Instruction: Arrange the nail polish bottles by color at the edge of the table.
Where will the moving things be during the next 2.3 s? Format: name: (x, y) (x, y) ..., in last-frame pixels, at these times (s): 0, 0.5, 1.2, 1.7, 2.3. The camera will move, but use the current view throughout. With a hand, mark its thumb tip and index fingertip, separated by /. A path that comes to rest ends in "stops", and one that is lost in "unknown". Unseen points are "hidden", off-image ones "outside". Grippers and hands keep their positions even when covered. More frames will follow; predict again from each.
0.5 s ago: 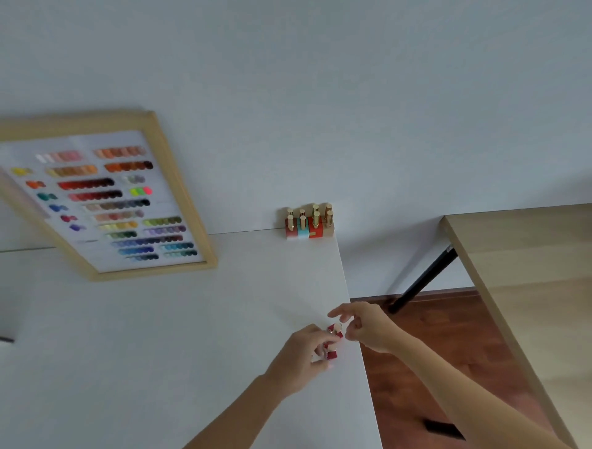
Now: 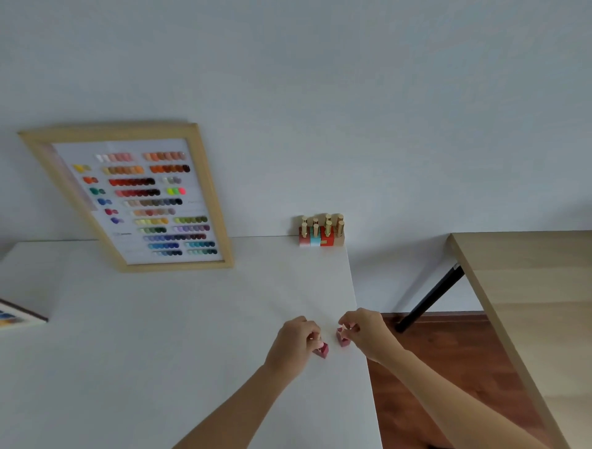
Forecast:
dark red nail polish bottle: (321, 349) (274, 268) (279, 231) (282, 226) (282, 226)
dark red nail polish bottle: (343, 338) (303, 278) (292, 245) (287, 244) (290, 240)
left hand: (317, 338)/(316, 339) (277, 260)/(272, 260) (286, 232)/(283, 230) (290, 261)/(282, 242) (293, 245)/(289, 243)
right hand: (345, 330)/(340, 324) (313, 269)/(310, 265) (297, 242)/(293, 238) (296, 242)/(290, 230) (337, 244)/(346, 229)

